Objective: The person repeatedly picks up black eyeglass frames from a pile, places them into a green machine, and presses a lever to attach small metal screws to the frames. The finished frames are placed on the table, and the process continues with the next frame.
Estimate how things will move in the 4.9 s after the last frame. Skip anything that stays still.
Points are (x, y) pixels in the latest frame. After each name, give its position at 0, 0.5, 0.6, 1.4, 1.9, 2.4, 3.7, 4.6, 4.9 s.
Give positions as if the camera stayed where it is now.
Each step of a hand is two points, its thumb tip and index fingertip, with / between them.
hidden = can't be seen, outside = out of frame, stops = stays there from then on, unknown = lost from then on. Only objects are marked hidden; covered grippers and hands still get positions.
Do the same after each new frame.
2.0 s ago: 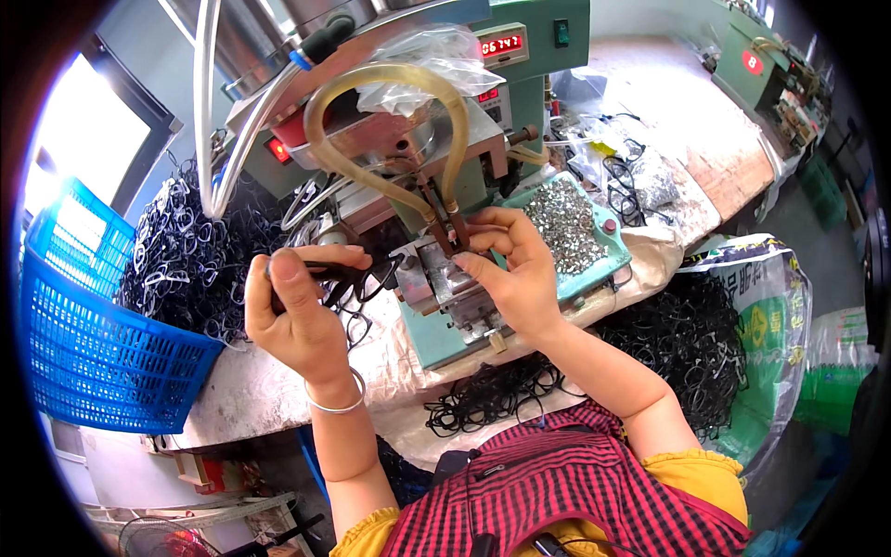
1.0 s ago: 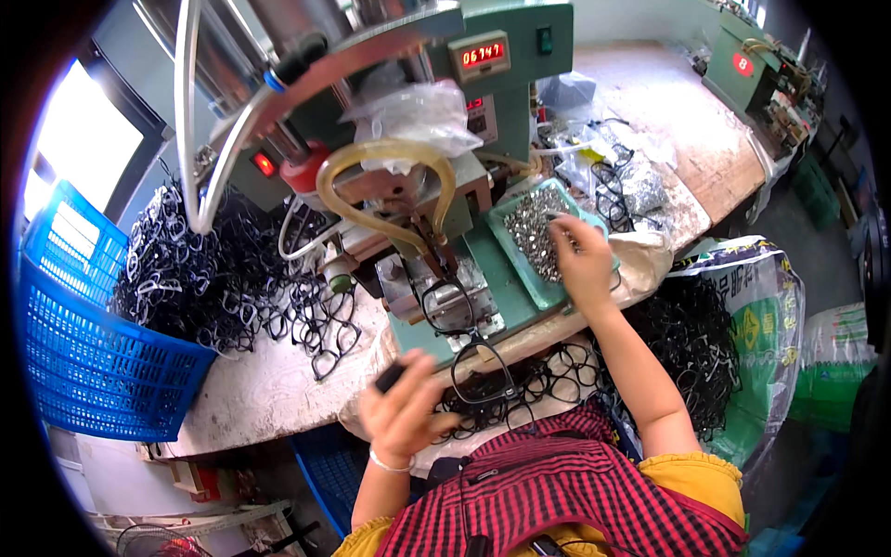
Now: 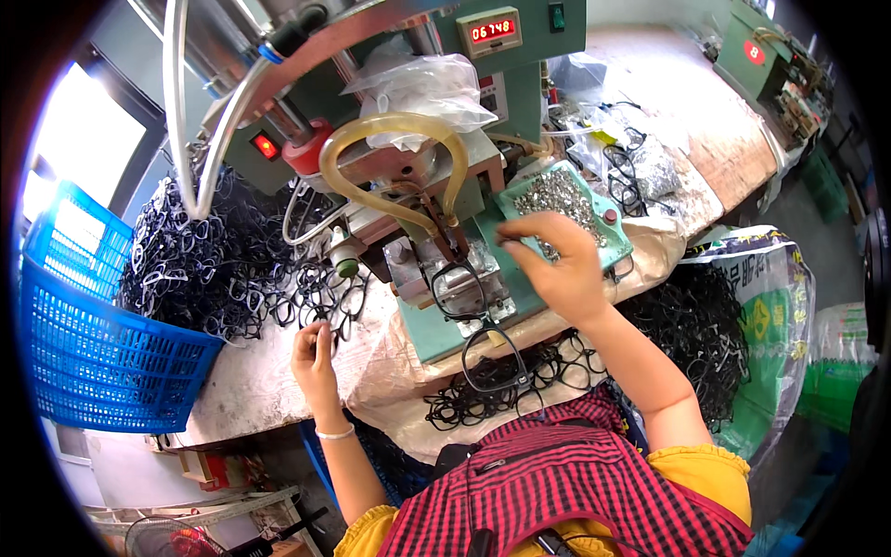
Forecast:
black eyeglass frame: (341, 315) (332, 292) (337, 281) (475, 317) (474, 329) (474, 329) hidden hidden hidden
black eyeglass frame: hidden hidden hidden hidden hidden (344, 301) (471, 307) (482, 324) (482, 324)
left hand: (321, 330)/(326, 338) (327, 270)/(315, 298) (368, 266)/(341, 304) (525, 363)/(506, 359) (347, 294)/(335, 280) (342, 314)/(342, 319) (538, 358)/(503, 360) (329, 265)/(325, 260) (346, 284)/(343, 277)
right hand: (517, 247)/(513, 225) (462, 252)/(470, 204) (467, 257)/(472, 205) (573, 204)/(578, 205) (550, 196)/(550, 193) (566, 247)/(563, 234) (609, 211)/(611, 197) (581, 212)/(586, 208) (577, 216)/(581, 211)

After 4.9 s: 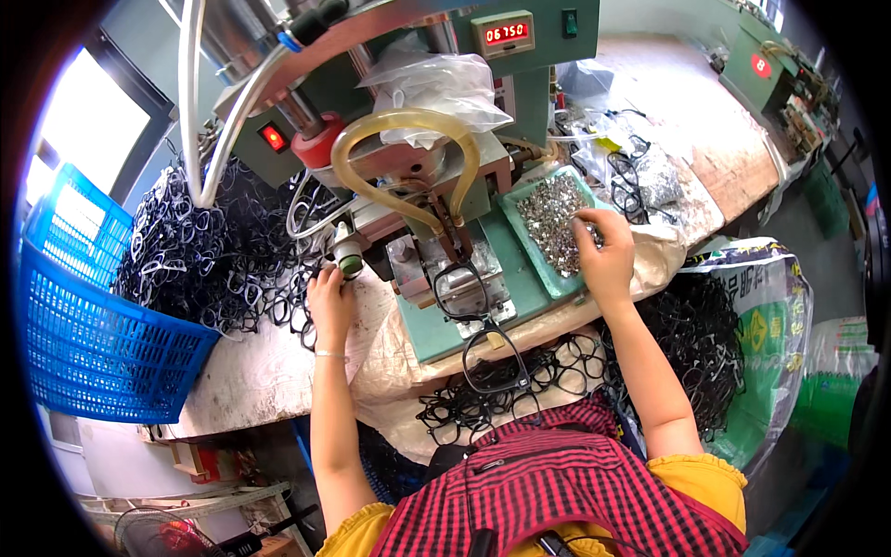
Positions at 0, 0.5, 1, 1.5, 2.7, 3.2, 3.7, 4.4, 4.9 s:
black eyeglass frame: (315, 309) (303, 313) (338, 333) (311, 259) (476, 329) (480, 325) (480, 325) hidden hidden
black eyeglass frame: hidden hidden hidden hidden (328, 332) (328, 332) (334, 331) (325, 270) (477, 318)
left hand: (346, 281)/(343, 273) (299, 325)/(301, 312) (328, 351)/(337, 341) (282, 273)/(298, 254) (476, 356)/(492, 337) (336, 445)/(348, 442) (323, 360)/(320, 353) (259, 285)/(298, 284) (529, 376)/(492, 371)
right hand: (580, 221)/(584, 216) (567, 198)/(566, 191) (546, 204)/(546, 195) (469, 253)/(489, 188) (560, 189)/(563, 185) (602, 214)/(597, 205) (542, 234)/(537, 220) (467, 253)/(476, 208) (552, 233)/(552, 221)

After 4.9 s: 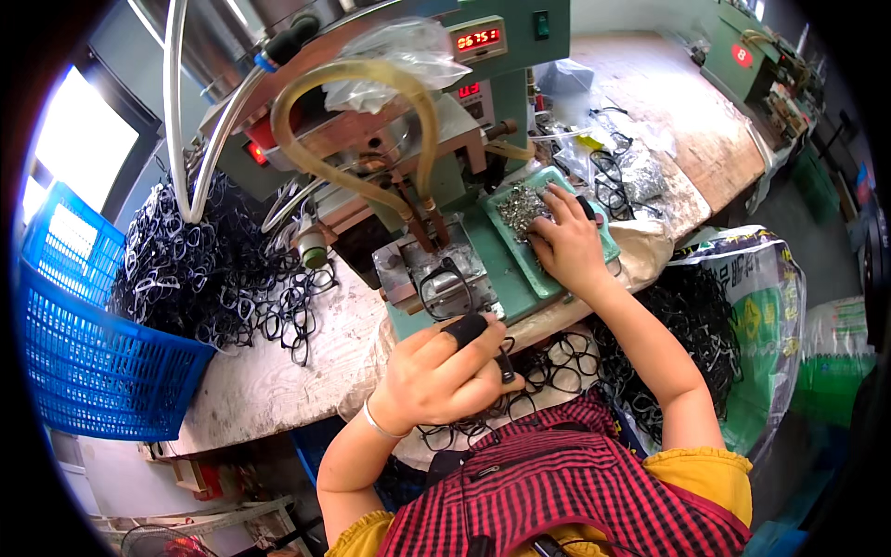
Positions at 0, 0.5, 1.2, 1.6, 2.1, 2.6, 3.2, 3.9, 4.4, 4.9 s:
black eyeglass frame: hidden hidden hidden hidden (319, 287) (298, 311) (464, 328) stops
left hand: (517, 374)/(479, 371) (511, 375)/(477, 372) (493, 400)/(468, 368) (334, 319)/(329, 311) (325, 290)/(319, 290) (284, 320)/(286, 315) (469, 335)/(476, 324) (318, 370)/(303, 357) (328, 329)/(334, 322) (310, 316)/(319, 315)
right hand: (536, 233)/(535, 222) (536, 190)/(534, 185) (565, 203)/(562, 197) (534, 208)/(532, 198) (564, 247)/(559, 237) (457, 256)/(465, 205) (547, 227)/(548, 214) (581, 216)/(581, 211) (565, 210)/(565, 203) (465, 246)/(471, 210)

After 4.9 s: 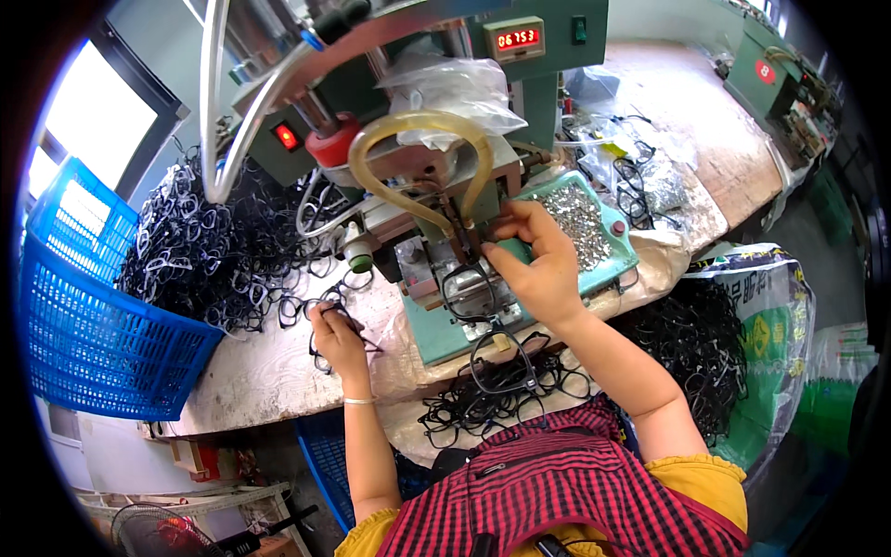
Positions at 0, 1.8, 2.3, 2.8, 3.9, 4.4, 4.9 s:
black eyeglass frame: (343, 329) (488, 327) (488, 327) (488, 327) hidden hidden hidden
black eyeglass frame: hidden hidden hidden (310, 310) (487, 328) stops
black eyeglass frame: hidden (329, 339) (329, 339) (329, 339) (329, 339) (332, 357) (353, 336)
left hand: (326, 305)/(335, 305) (668, 462)/(652, 480) (456, 399)/(477, 399) (306, 326)/(308, 331) (420, 384)/(392, 356) (340, 359)/(335, 363) (346, 324)/(352, 326)
right hand: (491, 246)/(498, 211) (586, 211)/(584, 201) (521, 244)/(517, 226) (479, 254)/(490, 206) (562, 226)/(567, 218) (602, 219)/(600, 213) (539, 218)/(536, 207)

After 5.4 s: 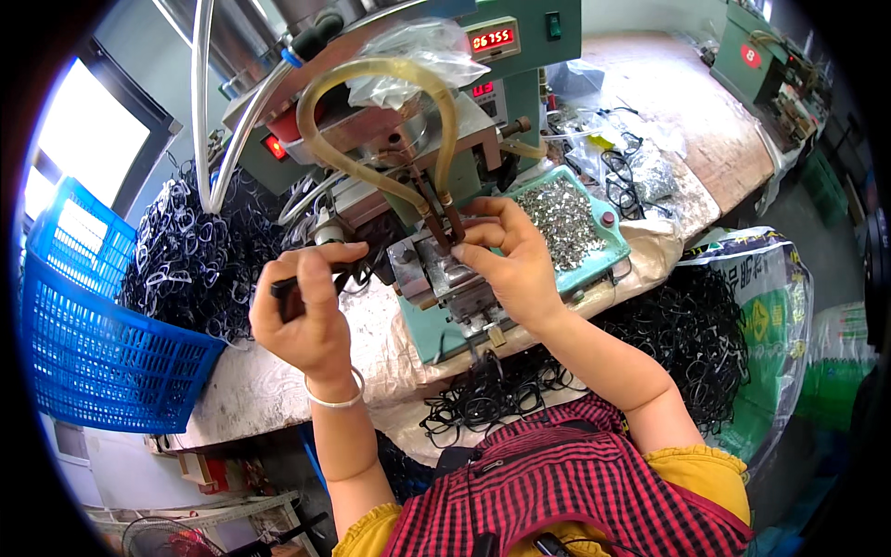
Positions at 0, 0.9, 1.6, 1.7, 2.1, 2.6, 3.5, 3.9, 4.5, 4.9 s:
black eyeglass frame: (326, 281) (470, 316) (481, 322) (481, 322) (481, 322) (481, 322) hidden hidden hidden hidden
black eyeglass frame: hidden (338, 294) (339, 290) (342, 295) (298, 321) (294, 352) (283, 291) (463, 360) (524, 337) (477, 325)
left hand: (296, 263)/(321, 278) (522, 345)/(498, 349) (335, 299)/(324, 288) (336, 299)/(329, 294) (291, 311)/(293, 319) (288, 314)/(307, 302) (268, 272)/(290, 255) (445, 316)/(467, 331) (497, 286)/(529, 305) (681, 441)/(706, 480)
right hand: (462, 249)/(470, 213) (536, 238)/(532, 227) (552, 216)/(548, 208) (568, 224)/(564, 215) (524, 251)/(521, 240) (467, 251)/(477, 207) (462, 255)/(471, 198) (535, 240)/(526, 214) (593, 210)/(591, 203) (585, 199)/(582, 189)

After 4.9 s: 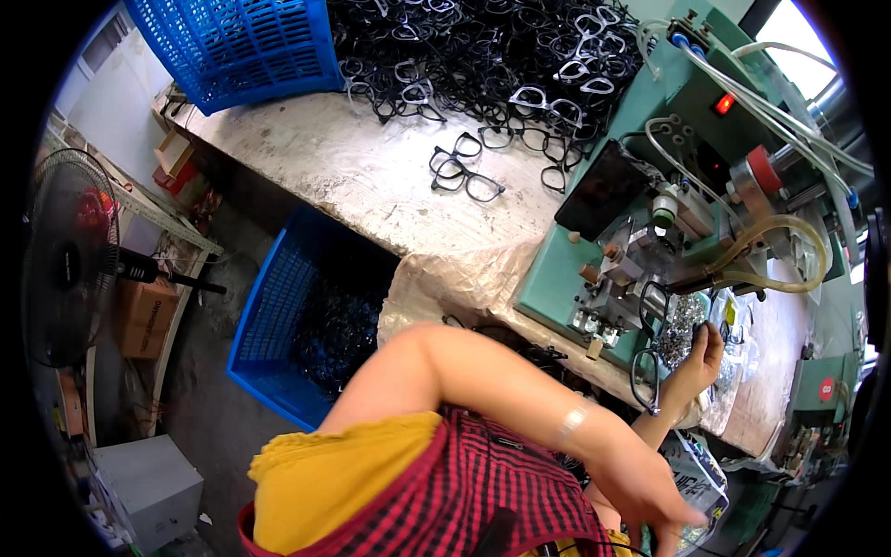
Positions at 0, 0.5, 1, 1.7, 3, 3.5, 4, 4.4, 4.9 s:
black eyeglass frame: (457, 160) (457, 160) (470, 159) (477, 152) (646, 343) (646, 343) (646, 343) hidden hidden
black eyeglass frame: (468, 180) (468, 180) (468, 180) (468, 180) (477, 168) (511, 178) (567, 199) stops
black eyeglass frame: hidden hidden hidden hidden hidden (485, 140) (455, 137) (631, 337) (626, 337)
left hand: (678, 534)/outside outside (480, 173)/(491, 180) (500, 170)/(506, 162) (472, 186)/(475, 174) (486, 150)/(474, 142) (449, 140)/(461, 142) (622, 356)/(637, 354) (601, 351)/(628, 347)
right hand: (704, 331)/(707, 323) (692, 335)/(698, 327) (667, 296)/(679, 287) (669, 317)/(684, 303) (697, 311)/(700, 304) (671, 296)/(678, 287) (667, 285)/(687, 267) (671, 319)/(682, 312) (674, 306)/(681, 301)

